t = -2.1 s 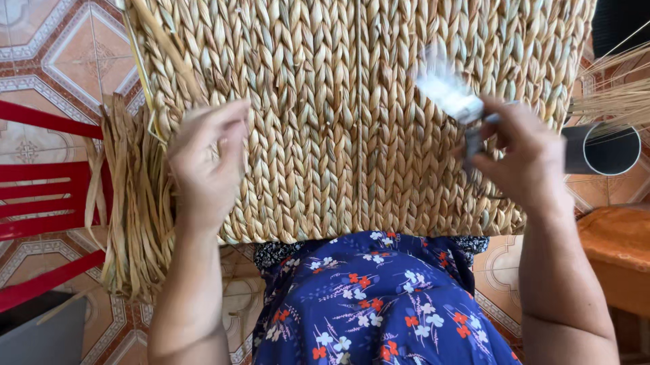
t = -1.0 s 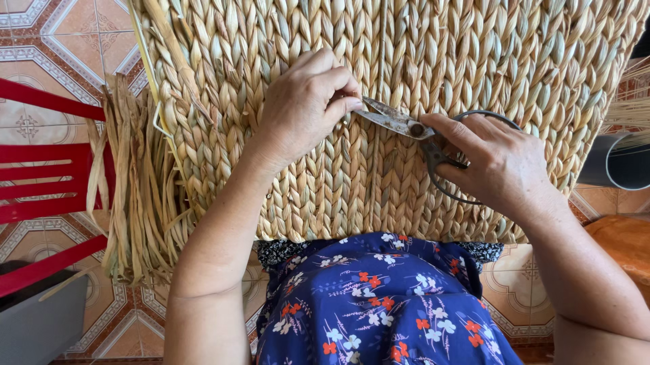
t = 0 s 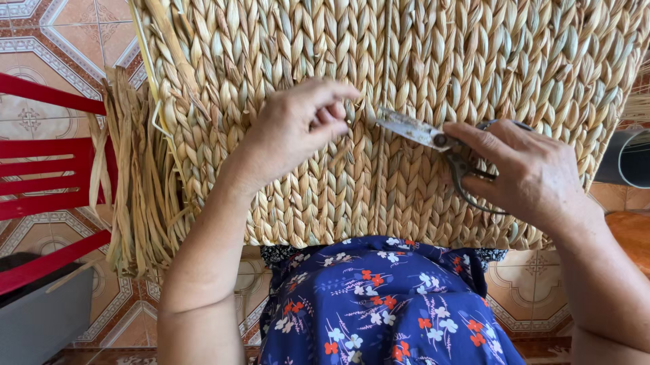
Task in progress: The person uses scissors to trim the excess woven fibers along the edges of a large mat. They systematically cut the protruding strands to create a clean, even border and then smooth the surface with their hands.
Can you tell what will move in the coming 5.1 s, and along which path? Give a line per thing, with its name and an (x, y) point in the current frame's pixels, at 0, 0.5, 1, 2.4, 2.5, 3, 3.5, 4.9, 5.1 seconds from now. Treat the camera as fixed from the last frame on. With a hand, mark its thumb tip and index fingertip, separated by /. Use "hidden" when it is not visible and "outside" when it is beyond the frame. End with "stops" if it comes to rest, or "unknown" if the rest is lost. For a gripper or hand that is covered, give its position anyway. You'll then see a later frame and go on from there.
metal scissors with dark handles: (441, 141) (403, 159) (484, 126) (496, 143) (486, 138) (475, 132) (469, 133) (412, 57) (364, 22)
left hand: (345, 120)/(349, 111) (354, 137)/(345, 136) (380, 68)/(392, 40) (403, 95)/(382, 91) (405, 92)/(384, 91) (400, 93)/(388, 98) (406, 87)/(383, 85) (233, 24)/outside (265, 25)/(236, 6)
right hand: (458, 178)/(449, 132) (428, 198)/(410, 148) (464, 166)/(483, 116) (479, 182)/(499, 128) (482, 179)/(502, 125) (486, 175)/(491, 118) (481, 180)/(485, 118) (431, 103)/(430, 45) (392, 67)/(377, 5)

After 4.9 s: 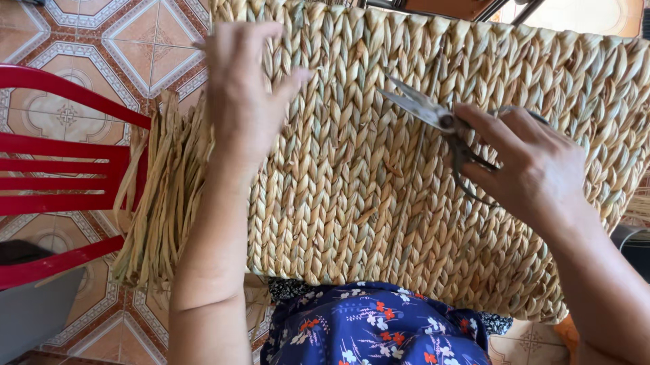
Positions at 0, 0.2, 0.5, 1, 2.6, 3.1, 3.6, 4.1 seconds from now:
metal scissors with dark handles: (447, 122) (412, 88) (391, 78) (393, 76) outside (273, 11) (285, 22) (275, 29)
long tan fiber strand: (220, 89) (220, 89) (220, 89) hidden (214, 85) (209, 103) (197, 28) (195, 31)
left hand: (306, 72)/(278, 31) (329, 75)/(312, 58) (325, 47)/(308, 49) (216, 7)/outside outside/(197, 3) (215, 34)/(185, 43) (199, 29)/(186, 37) (201, 33)/(188, 43)
right hand: (457, 161)/(464, 115) (428, 126)/(427, 77) (413, 117)/(401, 62) (409, 113)/(401, 66) (322, 34)/outside (308, 46)/outside (324, 58)/(290, 2) (316, 66)/(277, 13)

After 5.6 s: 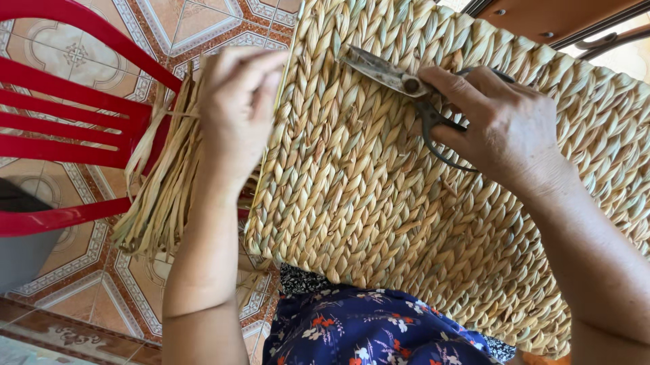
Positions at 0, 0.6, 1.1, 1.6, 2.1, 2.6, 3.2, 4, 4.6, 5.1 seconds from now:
metal scissors with dark handles: (411, 86) (389, 115) (441, 131) (417, 173) (399, 170) (418, 171) (455, 157) (464, 168) (446, 171) (476, 176)
left hand: (278, 70)/(280, 52) (335, 82)/(326, 82) (341, 111)/(340, 101) (342, 126)/(334, 125) (347, 120)/(339, 124) (368, 137)/(356, 134) (369, 131)/(362, 123) (397, 117)/(400, 99) (412, 125)/(405, 126) (414, 148)/(411, 140)
right hand: (428, 130)/(428, 76) (412, 153)/(399, 105) (452, 160)/(457, 121) (431, 203)/(434, 159) (418, 208)/(411, 165) (436, 206)/(433, 160) (464, 197)/(469, 152) (469, 210)/(477, 166) (460, 211)/(460, 166) (485, 210)/(492, 169)

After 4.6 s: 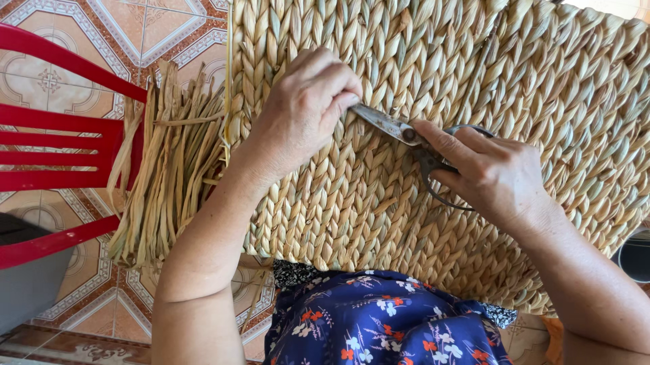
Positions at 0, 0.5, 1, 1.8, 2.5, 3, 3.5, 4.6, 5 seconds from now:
metal scissors with dark handles: (409, 135) (441, 136) (415, 133) (359, 160) (385, 129) (368, 130) (353, 130) (360, 137) (343, 138)
left hand: (359, 90)/(350, 93) (367, 115)/(358, 106) (364, 72)/(353, 78) (312, 141)/(306, 143) (252, 80)/(239, 80) (281, 96)/(285, 97) (279, 95)/(278, 96) (281, 116)/(267, 119) (281, 108)/(265, 111)
right hand: (430, 174)/(421, 127) (457, 169)/(455, 125) (437, 166)/(427, 123) (388, 192)/(367, 150) (402, 164)/(393, 119) (393, 167)/(380, 118) (380, 167)/(362, 115) (385, 170)/(367, 123) (372, 166)/(350, 126)

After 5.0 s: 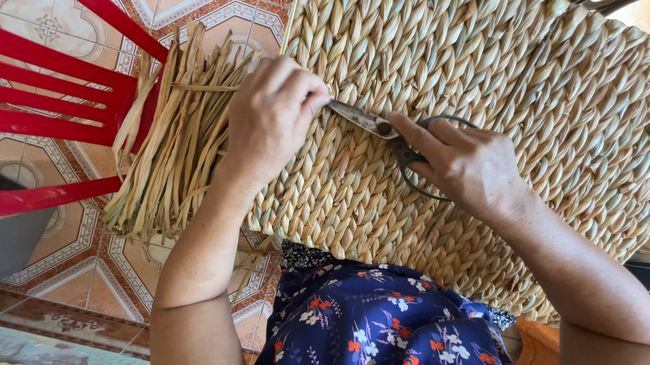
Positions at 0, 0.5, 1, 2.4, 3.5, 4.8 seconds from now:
metal scissors with dark handles: (384, 129) (381, 152) (372, 154) (359, 135) (393, 126) (435, 183)
left hand: (329, 89)/(312, 90) (299, 51)/(292, 20) (302, 59)/(303, 55) (302, 69)/(299, 74) (326, 97)/(315, 92) (373, 156)/(361, 153)
right hand: (408, 161)/(396, 117) (389, 189)/(386, 139) (385, 179)/(375, 143) (378, 172)/(371, 124) (411, 169)/(408, 113) (450, 220)/(453, 173)

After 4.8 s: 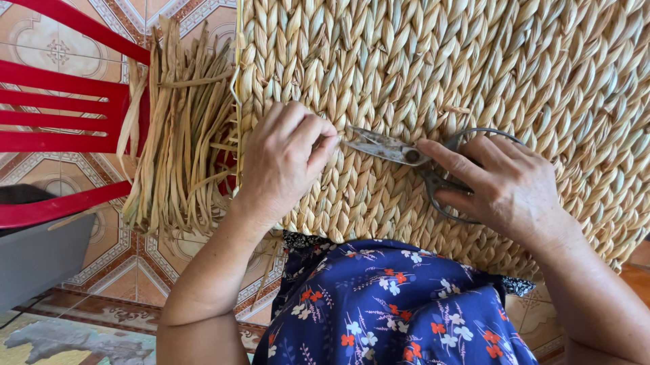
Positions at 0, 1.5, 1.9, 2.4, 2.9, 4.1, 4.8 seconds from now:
metal scissors with dark handles: (411, 156) (396, 154) (480, 126) (455, 119) (485, 126) (513, 162) (552, 153)
left hand: (339, 138)/(323, 137) (293, 75)/(283, 78) (392, 112)/(386, 88) (400, 86)/(385, 84) (394, 95)/(399, 88) (411, 158)/(404, 140) (237, 88)/(207, 64)
right hand: (435, 193)/(425, 143) (426, 180)/(412, 139) (494, 176)/(497, 115) (475, 162)/(471, 110) (499, 173)/(503, 118) (522, 201)/(532, 150) (543, 184)/(578, 149)

